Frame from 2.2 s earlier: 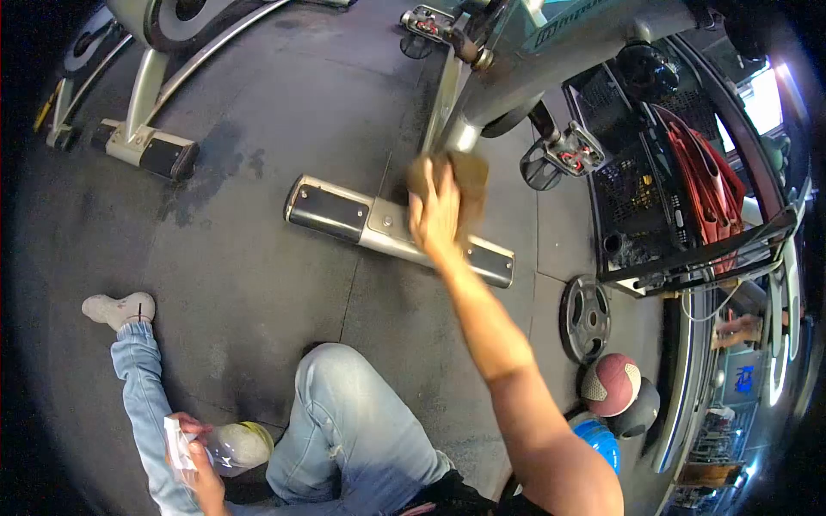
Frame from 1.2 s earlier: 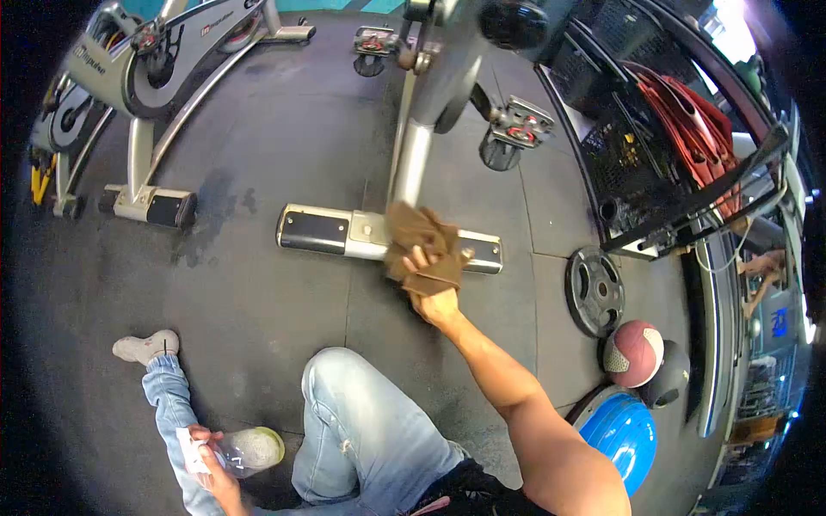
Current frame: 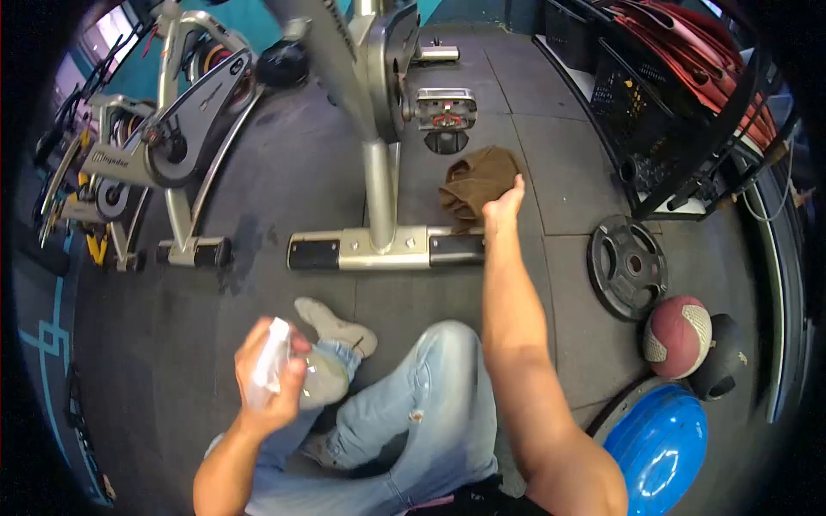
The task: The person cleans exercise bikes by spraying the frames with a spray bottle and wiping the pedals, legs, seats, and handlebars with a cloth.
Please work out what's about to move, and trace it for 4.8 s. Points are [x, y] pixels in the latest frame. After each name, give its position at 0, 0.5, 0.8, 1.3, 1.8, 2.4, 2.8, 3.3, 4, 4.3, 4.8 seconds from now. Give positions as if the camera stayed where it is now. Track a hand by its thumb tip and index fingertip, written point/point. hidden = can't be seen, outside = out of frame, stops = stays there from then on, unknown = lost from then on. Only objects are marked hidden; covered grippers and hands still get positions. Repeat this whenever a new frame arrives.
brown cleaning cloth: [478, 183] [430, 185] [436, 184] [453, 196] [475, 147] [456, 168] [455, 162] [460, 173] [436, 160] [433, 160] [445, 207]
clear spray bottle with white trigger: [299, 374] [400, 225] [406, 248] [405, 304] stops
left hand: [301, 358]/[299, 345] [435, 190]/[428, 190] [434, 208]/[425, 206] [397, 239]/[391, 205] [418, 168]/[444, 158] [416, 168]/[442, 163] [420, 167]/[446, 166] [419, 166]/[444, 169] [417, 168]/[443, 165] [422, 173]/[446, 168] [424, 170]/[449, 170]
right hand: [519, 170]/[499, 159] [484, 156]/[464, 142] [484, 156]/[463, 143] [487, 159]/[467, 158] [432, 170]/[429, 139] [441, 205]/[436, 168] [450, 187]/[451, 158] [457, 190]/[456, 160] [441, 171]/[444, 139] [437, 170]/[430, 139] [447, 151]/[439, 137]

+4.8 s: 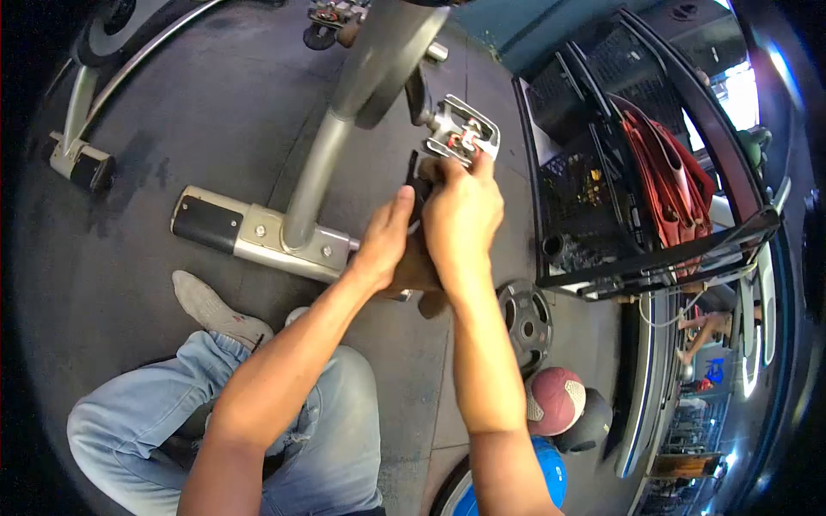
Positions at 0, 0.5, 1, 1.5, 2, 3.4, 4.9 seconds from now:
brown cleaning cloth: [418, 252] [427, 249] [467, 188] [520, 227] [503, 183] [378, 246] [476, 344]
metal bike pedal with red clip and toe cage: [462, 134] [470, 138] [474, 136] [487, 149] [476, 140] [473, 136] [461, 139]
left hand: [404, 191]/[427, 201] [409, 186]/[434, 202] [411, 193]/[423, 186] [442, 167]/[447, 162] [442, 83]/[498, 166] [489, 105]/[468, 94] [214, 416]/[228, 393]
right hand: [451, 188]/[449, 167] [455, 244]/[451, 225] [415, 212]/[432, 179] [558, 232]/[538, 207] [460, 242]/[496, 210] [433, 236]/[410, 222] [532, 339]/[498, 304]

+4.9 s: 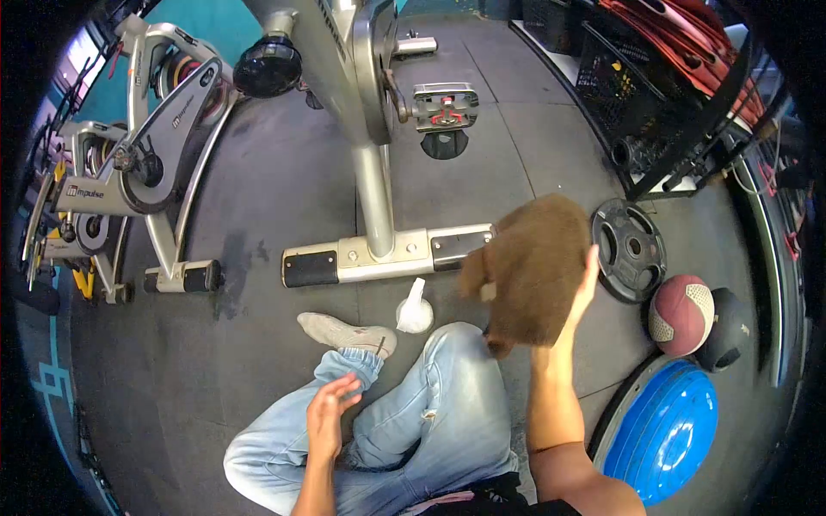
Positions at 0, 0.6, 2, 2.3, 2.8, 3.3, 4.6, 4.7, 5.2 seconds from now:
brown cleaning cloth: [532, 268] [465, 243] hidden hidden [189, 100] [338, 33] hidden hidden hidden
clear spray bottle with white trigger: [414, 311] [406, 302] hidden outside outside outside hidden hidden hidden
left hand: [333, 395]/[348, 379] [406, 301]/[401, 293] unknown
right hand: [583, 244]/[538, 225] [419, 224]/[431, 223] unknown

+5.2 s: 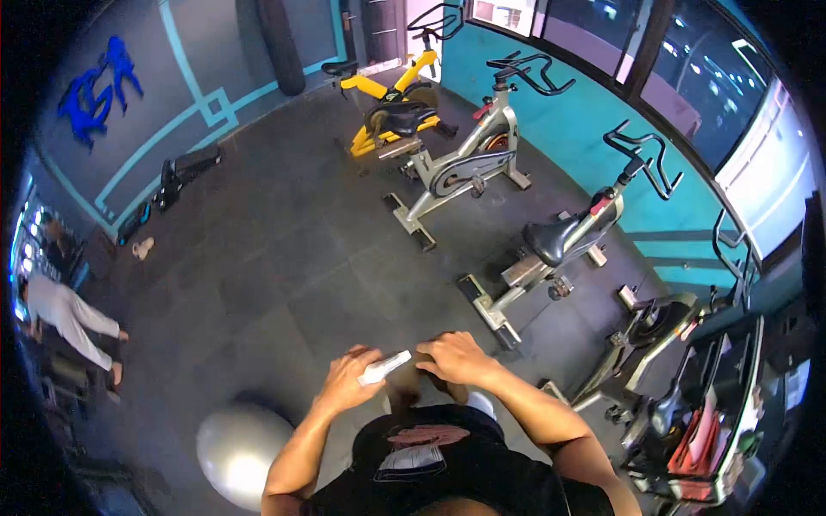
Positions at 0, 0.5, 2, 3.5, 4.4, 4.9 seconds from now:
brown cleaning cloth: [419, 378] [343, 257] [309, 74] [361, 52] [335, 65] [337, 66]
clear spray bottle with white trigger: [385, 372] [305, 264] [289, 76] [316, 67] [296, 80] [291, 81]
left hand: [383, 381]/[382, 361] [307, 268]/[312, 251] [293, 78]/[305, 69] [320, 66]/[319, 67] [303, 79]/[299, 82] [296, 80]/[295, 82]
right hand: [421, 368]/[424, 353] [348, 255]/[353, 252] [311, 75]/[311, 73] [368, 41]/[371, 43] [324, 68]/[328, 62] [320, 73]/[325, 64]

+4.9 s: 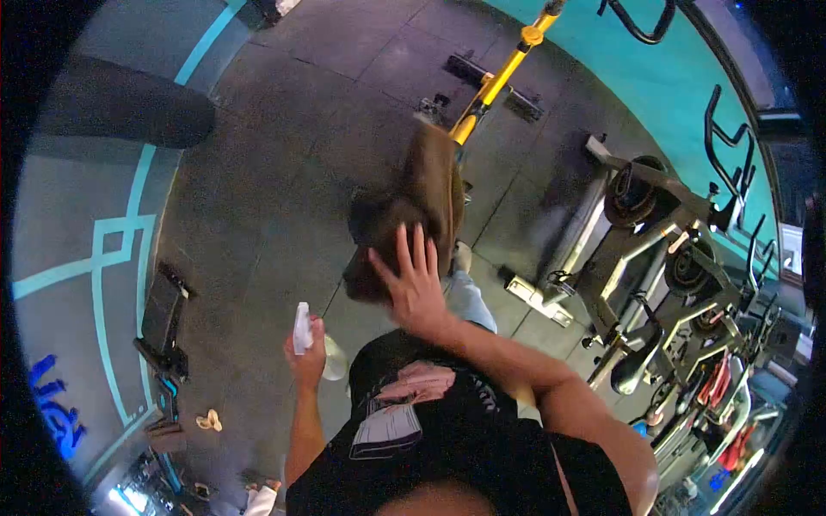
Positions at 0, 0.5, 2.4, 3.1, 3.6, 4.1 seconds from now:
brown cleaning cloth: [413, 213] [435, 129] [355, 196] [419, 174] [460, 210] [430, 193]
clear spray bottle with white trigger: [318, 343] [302, 366] [332, 368] [332, 372] [404, 361] [414, 379]
left hand: [320, 323]/[317, 321] [298, 340]/[295, 339] [316, 352]/[316, 348] [324, 350]/[318, 340] [399, 345]/[387, 345] [402, 364]/[394, 363]
right hand: [385, 280]/[372, 235] [448, 127]/[440, 125] [352, 201]/[370, 181] [414, 201]/[457, 162] [466, 220]/[455, 193] [418, 204]/[416, 192]

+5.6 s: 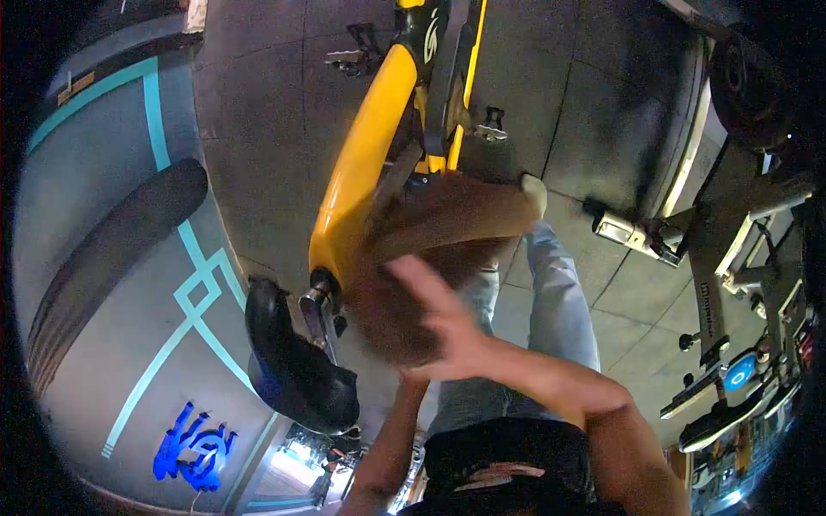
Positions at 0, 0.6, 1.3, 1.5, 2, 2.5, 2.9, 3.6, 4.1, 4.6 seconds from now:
brown cleaning cloth: [426, 252] [375, 96] [420, 94] [409, 89] [368, 200] [383, 315] [375, 236] [314, 245] [352, 386] [343, 307]
clear spray bottle with white trigger: hidden [426, 390] [420, 390] [418, 388] [384, 394] [374, 383] [377, 379] [375, 381] [353, 396] [369, 428]
left hand: [422, 335]/[412, 320] [428, 383]/[423, 377] [425, 380]/[423, 377] [422, 377]/[420, 374] [387, 382]/[385, 376] [376, 377]/[374, 371] [382, 371]/[378, 367] [373, 370]/[372, 365] [351, 388]/[350, 380] [377, 428]/[371, 414]
right hand: [406, 343]/[400, 282] [340, 111]/[363, 101] [372, 64]/[410, 56] [374, 115]/[401, 98] [294, 244]/[291, 195] [377, 325]/[376, 304] [374, 233]/[368, 231] [319, 288]/[321, 247] [345, 405]/[348, 381] [311, 347]/[322, 312]

